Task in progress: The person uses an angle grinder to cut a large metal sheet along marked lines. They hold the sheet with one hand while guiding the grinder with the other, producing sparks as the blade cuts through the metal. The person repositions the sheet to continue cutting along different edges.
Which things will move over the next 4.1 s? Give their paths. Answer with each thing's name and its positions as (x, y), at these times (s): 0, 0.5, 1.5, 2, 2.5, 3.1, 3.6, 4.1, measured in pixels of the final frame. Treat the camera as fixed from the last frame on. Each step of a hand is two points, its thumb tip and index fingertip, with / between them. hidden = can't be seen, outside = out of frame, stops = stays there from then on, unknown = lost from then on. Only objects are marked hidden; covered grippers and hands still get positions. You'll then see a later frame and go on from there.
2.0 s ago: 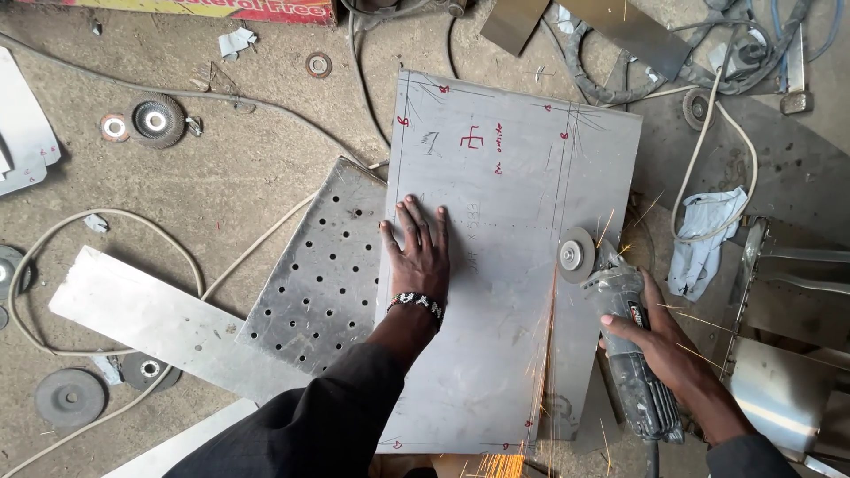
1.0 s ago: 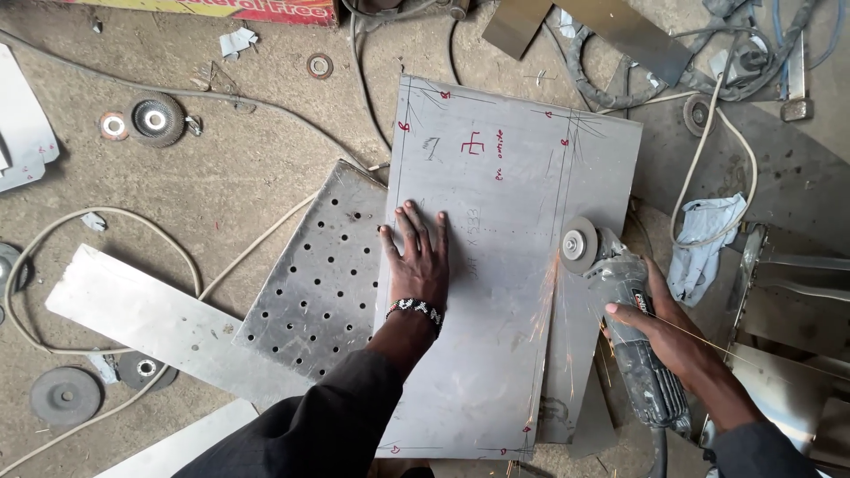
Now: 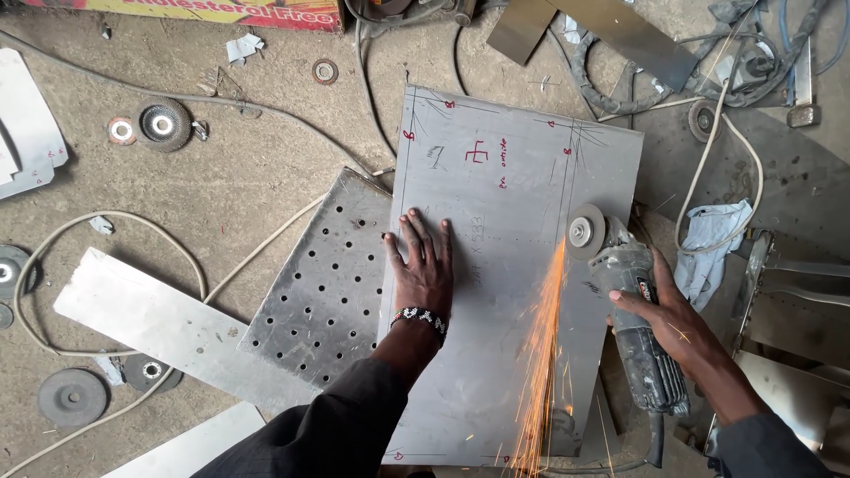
left hand: (436, 264)/(443, 221) (433, 261)/(442, 219) (432, 262)/(443, 221) (434, 272)/(444, 226) (432, 323)/(447, 254) (441, 258)/(454, 206) (445, 239)/(450, 202) (442, 237)/(445, 201)
right hand: (617, 290)/(651, 242) (616, 300)/(653, 252) (617, 305)/(652, 254) (617, 307)/(652, 254) (646, 344)/(676, 290) (622, 334)/(659, 283) (622, 316)/(651, 270) (620, 315)/(650, 270)

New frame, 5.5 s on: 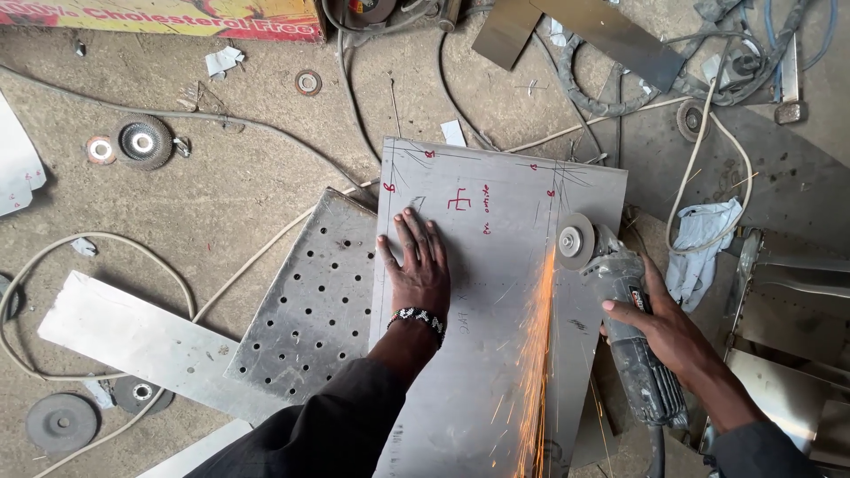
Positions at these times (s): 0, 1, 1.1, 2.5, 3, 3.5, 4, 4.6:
right hand: (609, 301)/(643, 249) (606, 328)/(642, 274) (605, 330)/(639, 276) (608, 282)/(643, 233) (607, 268)/(642, 216) (603, 254)/(643, 207) (606, 274)/(648, 224) (605, 299)/(642, 247)

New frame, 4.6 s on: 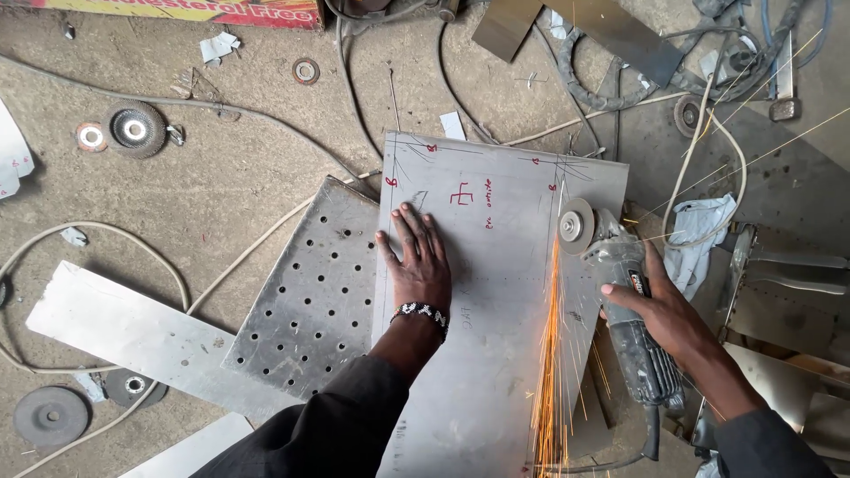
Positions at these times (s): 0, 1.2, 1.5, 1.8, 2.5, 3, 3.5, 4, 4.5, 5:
right hand: (609, 288)/(645, 237) (607, 266)/(646, 216) (608, 258)/(645, 210) (609, 245)/(647, 197) (606, 229)/(648, 180) (605, 212)/(651, 169) (605, 244)/(647, 198) (604, 233)/(647, 186) (602, 226)/(646, 179) (600, 224)/(642, 177)

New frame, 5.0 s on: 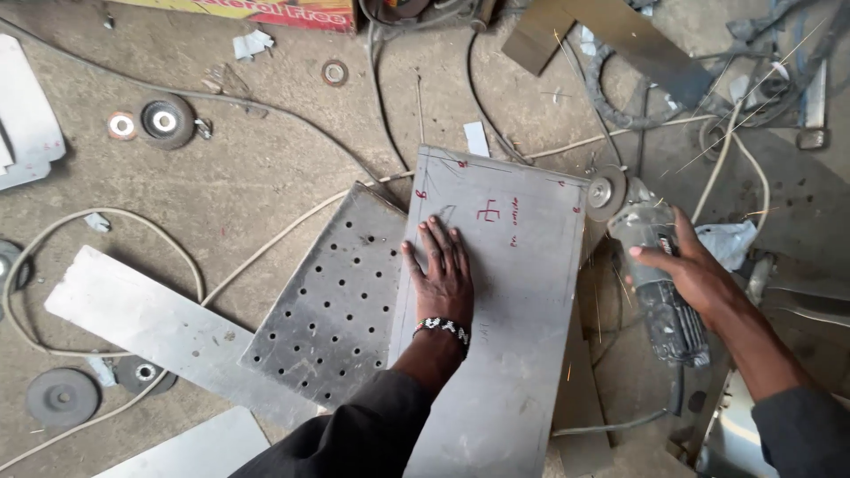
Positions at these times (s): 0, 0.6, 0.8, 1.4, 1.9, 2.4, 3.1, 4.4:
left hand: (452, 272)/(453, 233) (451, 273)/(455, 233) (461, 317)/(460, 234) (581, 333)/(574, 296) (557, 438)/(610, 406) (457, 418)/(492, 344) (500, 410)/(475, 328) (498, 417)/(477, 336)
right hand: (634, 252)/(677, 207) (655, 263)/(684, 218) (666, 340)/(680, 286) outside outside outside outside/(697, 464) outside/(670, 456)

